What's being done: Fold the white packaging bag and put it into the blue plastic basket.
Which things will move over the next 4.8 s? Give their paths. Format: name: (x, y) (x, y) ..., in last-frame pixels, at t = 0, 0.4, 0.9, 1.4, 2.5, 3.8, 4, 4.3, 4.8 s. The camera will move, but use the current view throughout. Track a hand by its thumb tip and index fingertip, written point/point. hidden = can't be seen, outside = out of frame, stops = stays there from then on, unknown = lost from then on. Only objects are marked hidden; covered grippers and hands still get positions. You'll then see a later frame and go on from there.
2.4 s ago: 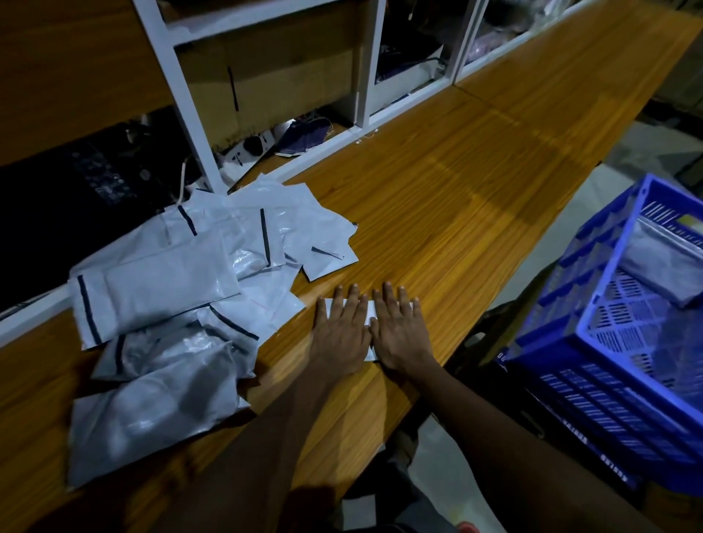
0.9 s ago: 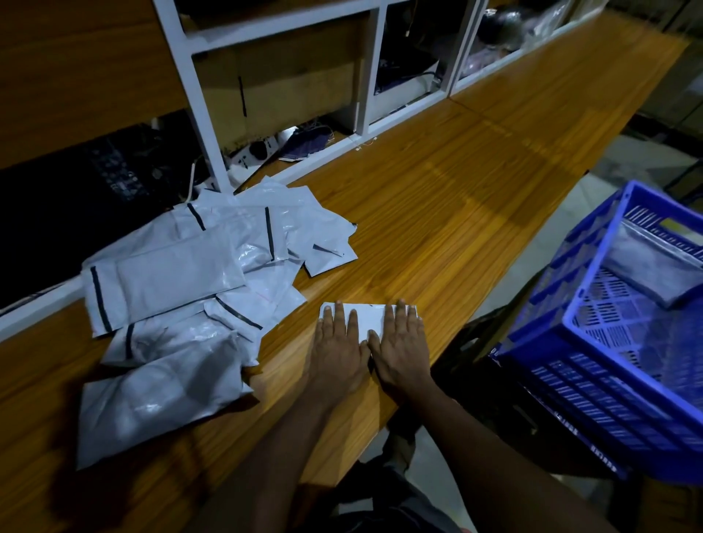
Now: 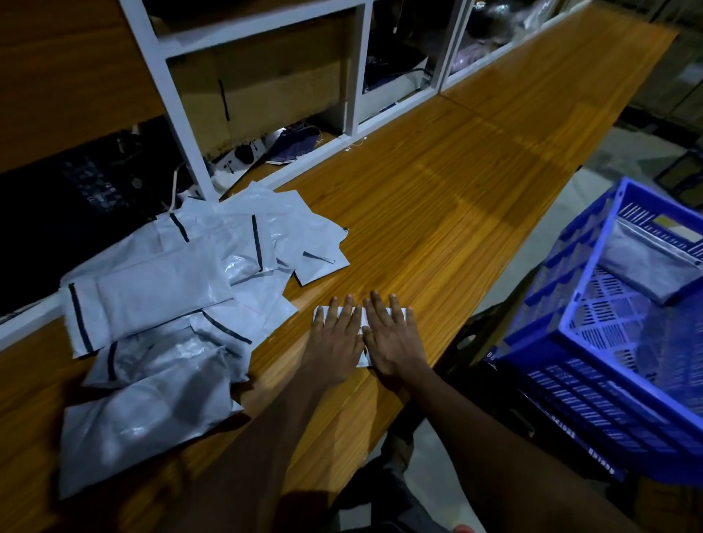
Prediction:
left hand: (359, 337)/(351, 317) (359, 346)/(349, 323) (350, 358)/(337, 332) (362, 366)/(350, 343) (362, 342)/(351, 314) (356, 346)/(340, 317) (353, 329)/(343, 298) (352, 332)/(339, 303) (349, 329)/(344, 317)
right hand: (365, 325)/(370, 299) (368, 335)/(374, 307) (384, 331)/(392, 304) (372, 361)/(380, 341) (369, 325)/(375, 296) (385, 324)/(400, 302) (384, 313)/(390, 294) (374, 327)/(381, 297) (384, 319)/(384, 305)

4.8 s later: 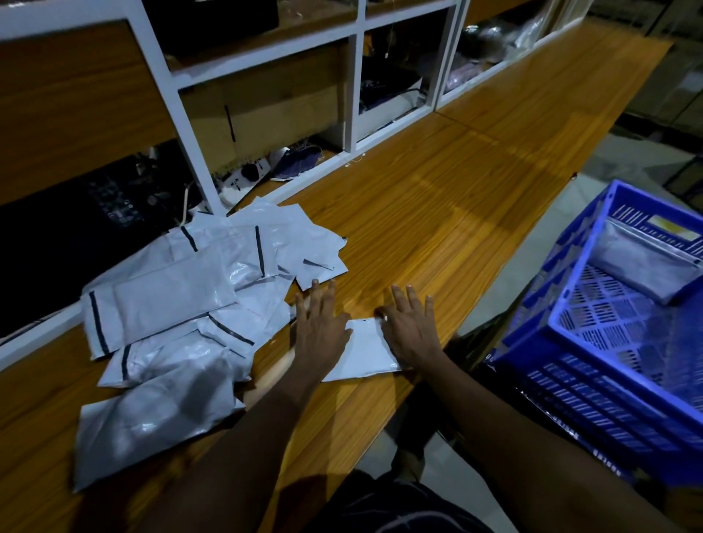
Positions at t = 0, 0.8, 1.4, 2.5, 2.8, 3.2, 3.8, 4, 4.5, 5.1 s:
white packaging bag: (366, 348) (450, 257) (659, 235) (622, 269) (641, 264) (626, 260) stops
white packaging bag: (160, 300) (160, 300) (160, 300) (160, 300) (160, 300) (160, 300) (160, 300) (160, 300) (158, 299) (290, 300)
left hand: (348, 331)/(343, 320) (447, 230)/(438, 228) (658, 212)/(664, 199) (625, 241)/(619, 239) (649, 243)/(635, 233) (588, 226)/(574, 205) (309, 299)/(308, 282) (254, 319)/(238, 273) (219, 313)/(196, 249) (346, 329)/(329, 259)
right hand: (381, 321)/(382, 309) (480, 230)/(479, 244) outside (630, 283)/(642, 273) (649, 271)/(654, 278) (618, 238)/(617, 240) (320, 304)/(325, 299) (286, 331)/(298, 315) (295, 337)/(307, 312) (370, 296)/(373, 291)

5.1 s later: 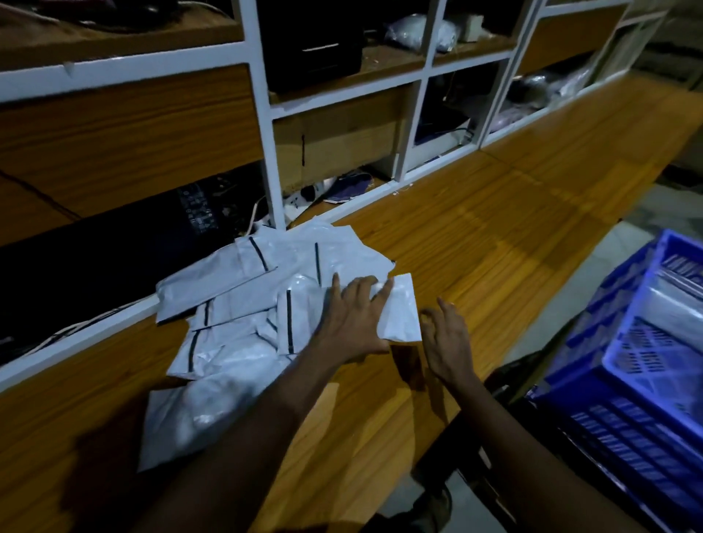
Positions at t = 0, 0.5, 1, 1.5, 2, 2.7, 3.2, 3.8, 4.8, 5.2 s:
white packaging bag: (349, 314) (406, 344) (414, 336) (429, 335) (427, 336) stops
left hand: (398, 348)/(386, 279) (461, 373)/(432, 321) (427, 351)/(411, 330) (422, 340)/(405, 325) (425, 336)/(407, 316) (426, 335)/(404, 314) (437, 340)/(420, 313) (434, 334)/(415, 313) (399, 355)/(383, 332) (399, 355)/(382, 330)
right hand: (423, 319)/(422, 315) (462, 332)/(470, 310) (449, 315)/(450, 303) (431, 334)/(427, 320) (428, 331)/(421, 310) (439, 322)/(433, 300) (443, 317)/(437, 302) (445, 316)/(439, 295) (404, 343)/(395, 328) (434, 321)/(429, 297)

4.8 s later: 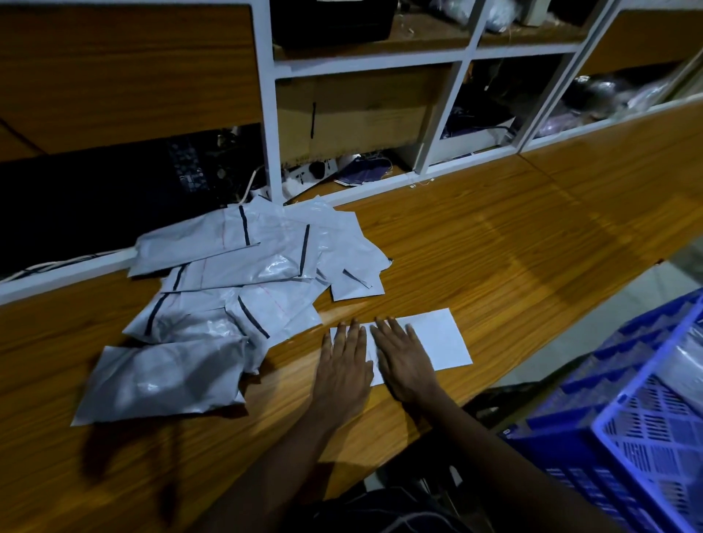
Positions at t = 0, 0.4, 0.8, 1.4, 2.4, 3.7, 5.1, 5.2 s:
white packaging bag: (401, 347) (396, 347) (398, 346) (397, 348) (398, 353) (401, 354) (479, 292) (509, 285)
left hand: (369, 362)/(360, 333) (369, 362)/(359, 331) (389, 355)/(385, 321) (420, 358)/(403, 327) (389, 366)/(374, 328) (393, 361)/(384, 329) (466, 263)/(459, 260) (502, 252)/(491, 250)
right hand: (378, 350)/(374, 331) (416, 333)/(418, 306) (422, 330)/(424, 304) (422, 337)/(428, 308) (416, 349)/(421, 320) (408, 350)/(410, 320) (501, 267)/(496, 281) (540, 258)/(529, 272)

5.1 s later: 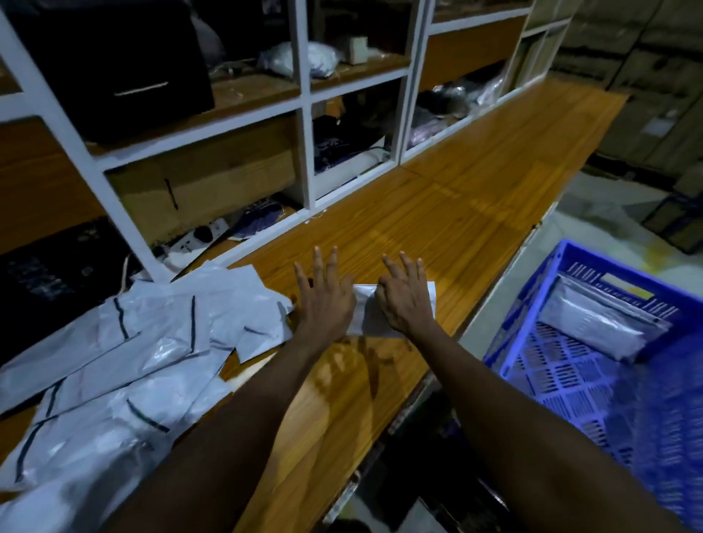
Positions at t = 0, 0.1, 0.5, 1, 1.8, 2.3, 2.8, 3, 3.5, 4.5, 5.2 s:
white packaging bag: (371, 310) (394, 296) (537, 275) (623, 312) (590, 325) (585, 325) (603, 316) (597, 328) stops
white packaging bag: (119, 366) (119, 366) (119, 366) (119, 366) (119, 366) (119, 366) (119, 366) (119, 366) (119, 366) (132, 367) (257, 380)
left hand: (348, 288)/(345, 286) (375, 269)/(369, 269) (536, 240)/(528, 242) (624, 276)/(621, 273) (580, 298)/(583, 292) (568, 335)/(565, 313) (588, 326)/(572, 315) (592, 296)/(572, 276) (351, 306)/(336, 283) (163, 362)/(159, 363) (278, 403)/(283, 380)
right hand: (378, 283)/(384, 294) (406, 265)/(408, 279) (579, 251)/(572, 261) (680, 302)/(672, 311) (605, 343)/(611, 334) (599, 358)/(615, 348) (622, 341)/(624, 345) (602, 309)/(612, 308) (354, 301)/(367, 283) (192, 354)/(204, 332) (318, 385)/(323, 380)

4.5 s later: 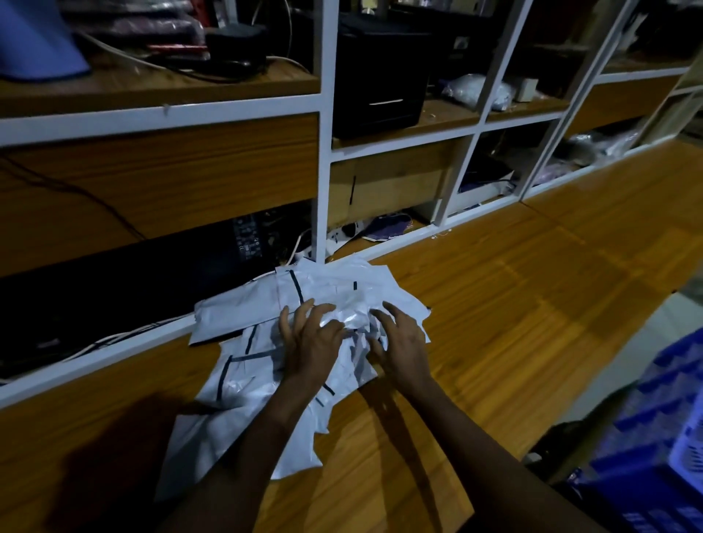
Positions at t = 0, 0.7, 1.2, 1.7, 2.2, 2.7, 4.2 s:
white packaging bag: (308, 331) (409, 373) (455, 410) (464, 402) (470, 398) stops
left hand: (338, 333)/(338, 333) (433, 398)/(428, 378) (449, 428)/(443, 412) (456, 414)/(444, 390) (468, 414)/(458, 379) (475, 398)/(457, 372) (462, 400)/(444, 376)
right hand: (368, 333)/(373, 315) (466, 392)/(466, 389) (466, 405)/(470, 392) (472, 393)/(474, 385) (479, 383)/(473, 362) (479, 384)/(473, 363) (472, 388)/(472, 366)

